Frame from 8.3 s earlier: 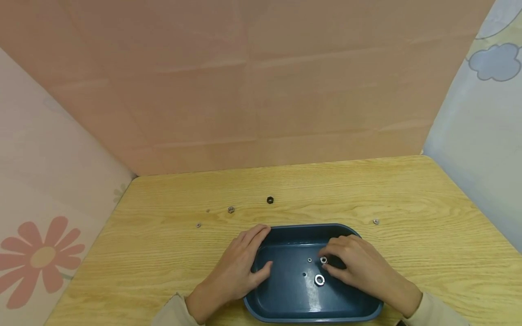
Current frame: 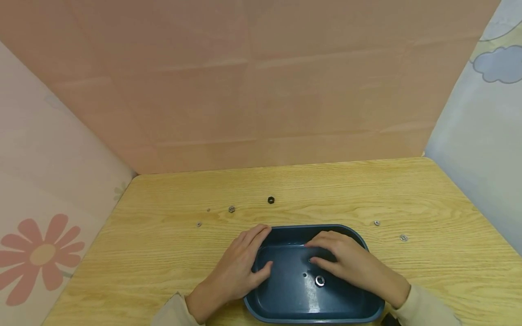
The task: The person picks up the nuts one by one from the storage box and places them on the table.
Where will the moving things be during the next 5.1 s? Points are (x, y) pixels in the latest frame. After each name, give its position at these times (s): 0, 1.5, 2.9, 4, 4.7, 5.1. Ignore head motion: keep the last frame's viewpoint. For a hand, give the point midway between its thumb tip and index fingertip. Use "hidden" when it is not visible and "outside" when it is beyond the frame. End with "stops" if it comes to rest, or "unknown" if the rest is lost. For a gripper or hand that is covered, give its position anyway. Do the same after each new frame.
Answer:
right hand: (312, 258) (315, 268) (314, 273) (317, 266) (318, 263) (321, 257)

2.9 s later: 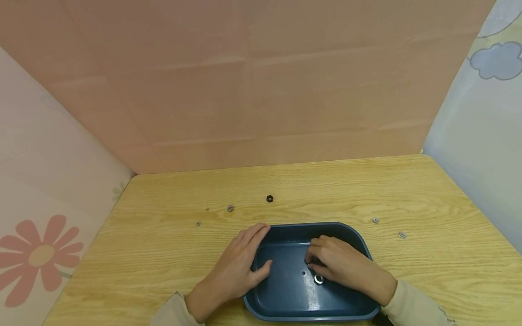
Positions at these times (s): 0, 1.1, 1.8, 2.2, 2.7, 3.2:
tiny silver nut: hidden hidden hidden (316, 251) (326, 238) (337, 222)
right hand: (313, 271) (316, 264) (317, 261) (320, 255) (332, 242) (344, 226)

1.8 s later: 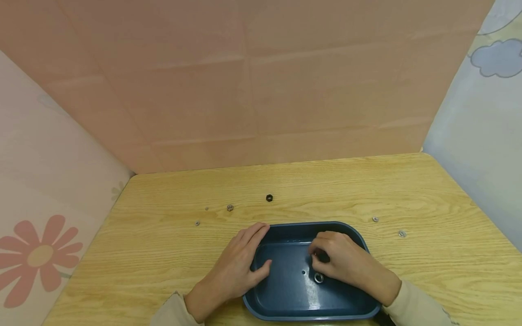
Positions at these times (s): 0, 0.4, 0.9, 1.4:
tiny silver nut: hidden (315, 250) (325, 237) (337, 221)
right hand: (317, 260) (320, 254) (331, 241) (344, 225)

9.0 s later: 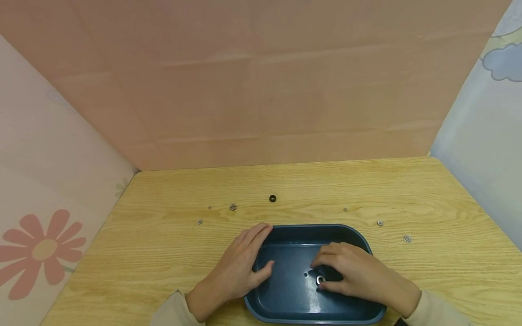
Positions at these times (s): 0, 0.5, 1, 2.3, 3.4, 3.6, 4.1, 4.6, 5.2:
large silver nut: (321, 281) (321, 281) (321, 280) (320, 268) (335, 234) (336, 227) (344, 212) (349, 202) (358, 195)
right hand: (319, 282) (321, 287) (323, 287) (322, 275) (337, 238) (339, 231) (350, 217) (355, 207) (363, 199)

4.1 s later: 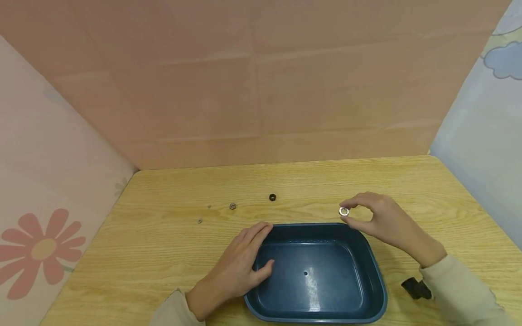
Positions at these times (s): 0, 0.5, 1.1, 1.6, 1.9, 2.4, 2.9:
large silver nut: (343, 211) (349, 201) (358, 194) (364, 195) (367, 197) stops
right hand: (350, 216) (355, 206) (363, 198) (369, 197) (372, 199) (373, 201) (374, 203)

